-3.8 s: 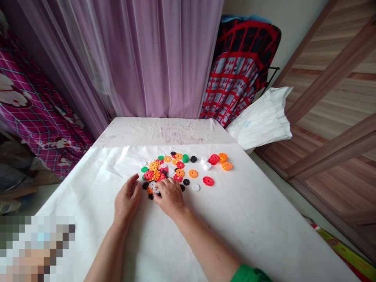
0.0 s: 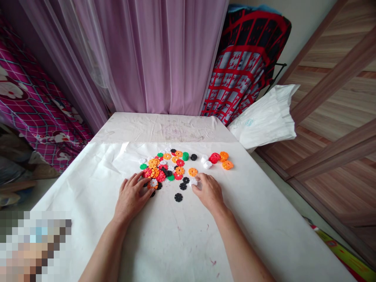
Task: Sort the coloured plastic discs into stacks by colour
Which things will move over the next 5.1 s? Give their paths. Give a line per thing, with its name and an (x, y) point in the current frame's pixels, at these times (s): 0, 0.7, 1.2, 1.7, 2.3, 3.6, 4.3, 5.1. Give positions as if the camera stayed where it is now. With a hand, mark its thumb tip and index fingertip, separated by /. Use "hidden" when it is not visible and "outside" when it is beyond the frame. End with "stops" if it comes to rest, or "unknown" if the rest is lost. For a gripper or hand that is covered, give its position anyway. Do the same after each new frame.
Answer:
white plastic disc: (154, 183) (158, 187) (182, 180) (194, 182) (192, 184) hidden hidden hidden
white plastic disc: hidden hidden hidden hidden hidden hidden (168, 178) (194, 183)
left hand: (151, 188)/(151, 180) (153, 192)/(152, 183) (154, 192)/(153, 184) (130, 179)/(129, 174) (131, 180)/(132, 173) stops
right hand: (195, 184)/(195, 180) (159, 190)/(154, 185) (182, 182)/(179, 178) (196, 184)/(194, 182) (192, 184)/(189, 179) (171, 183)/(169, 179) (166, 180)/(169, 178) (198, 181)/(196, 181)

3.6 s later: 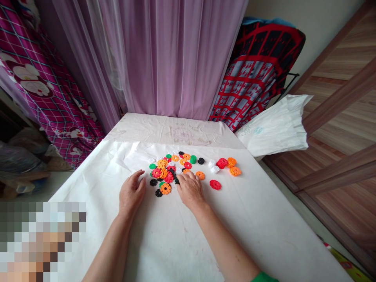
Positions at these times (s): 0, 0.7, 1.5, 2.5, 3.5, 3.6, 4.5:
white plastic disc: hidden (176, 179) (201, 186) hidden hidden hidden hidden
right hand: (178, 184)/(176, 180) (174, 181)/(176, 179) (205, 185)/(202, 185) (197, 183)/(198, 178) (204, 183)/(202, 178) (205, 185)/(203, 179) (202, 188)/(198, 181)

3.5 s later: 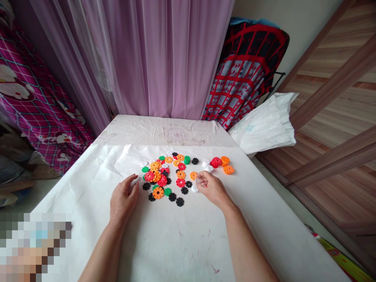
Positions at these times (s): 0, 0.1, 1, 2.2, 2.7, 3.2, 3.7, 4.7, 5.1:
white plastic disc: (165, 166) (165, 166) (165, 166) (185, 170) (197, 185) hidden hidden hidden hidden
stack of white discs: (194, 188) (194, 188) (194, 188) (194, 188) (194, 188) (195, 186) (195, 187) (213, 174) (212, 174)
right hand: (198, 184)/(196, 179) (199, 186)/(197, 180) (197, 189)/(192, 182) (182, 173)/(181, 168) (199, 189)/(196, 181) (196, 190)/(192, 181) (195, 190)/(192, 182) (212, 177)/(212, 168) (211, 177)/(211, 169)

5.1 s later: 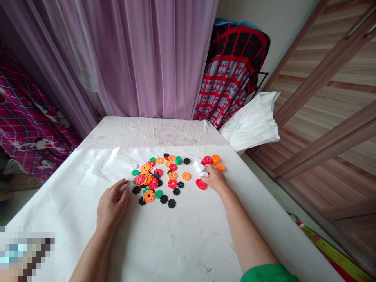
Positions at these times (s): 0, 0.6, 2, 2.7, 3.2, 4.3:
pile of mixed coloured discs: (153, 179) (153, 179) (154, 174) (153, 178) (157, 177) (161, 182)
left hand: (126, 188)/(128, 183) (127, 189)/(128, 182) (167, 209)/(166, 189) (161, 208)/(158, 190) (149, 186)/(141, 175) (167, 166)/(165, 158)
right hand: (203, 177)/(203, 169) (200, 188)/(203, 186) (193, 187)/(190, 186) (175, 196)/(172, 193) (177, 195)/(173, 198) (180, 195)/(175, 198)

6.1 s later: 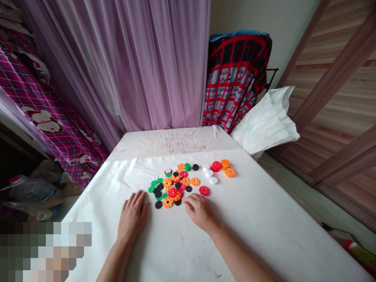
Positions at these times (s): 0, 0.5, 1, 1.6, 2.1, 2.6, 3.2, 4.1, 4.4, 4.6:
red plastic disc: (173, 192) (173, 192) (173, 192) (172, 194) (174, 191) (174, 194) (204, 190) stops
left hand: (144, 202)/(145, 192) (150, 207)/(153, 195) stops
right hand: (188, 203)/(184, 205) (188, 201)/(185, 202) (191, 209)/(188, 211) (172, 196)/(171, 191) (172, 197)/(172, 189) (172, 196)/(172, 191) (207, 192)/(207, 186) (206, 194)/(206, 190) stops

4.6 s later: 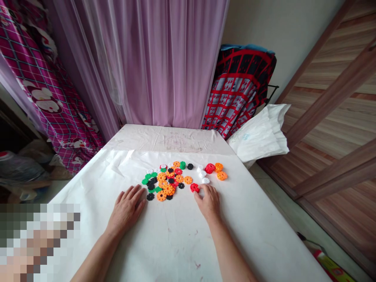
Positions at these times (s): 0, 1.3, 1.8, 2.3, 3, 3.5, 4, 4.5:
orange plastic disc: (179, 179) (179, 179) (179, 179) (179, 178) (191, 179) (221, 175) stops
right hand: (198, 191)/(198, 190) (189, 181)/(191, 174) (188, 181)/(189, 176) (176, 180)/(179, 174) (190, 180)/(191, 176) (214, 182)/(212, 178) (211, 186)/(209, 180) (203, 184)/(201, 180)

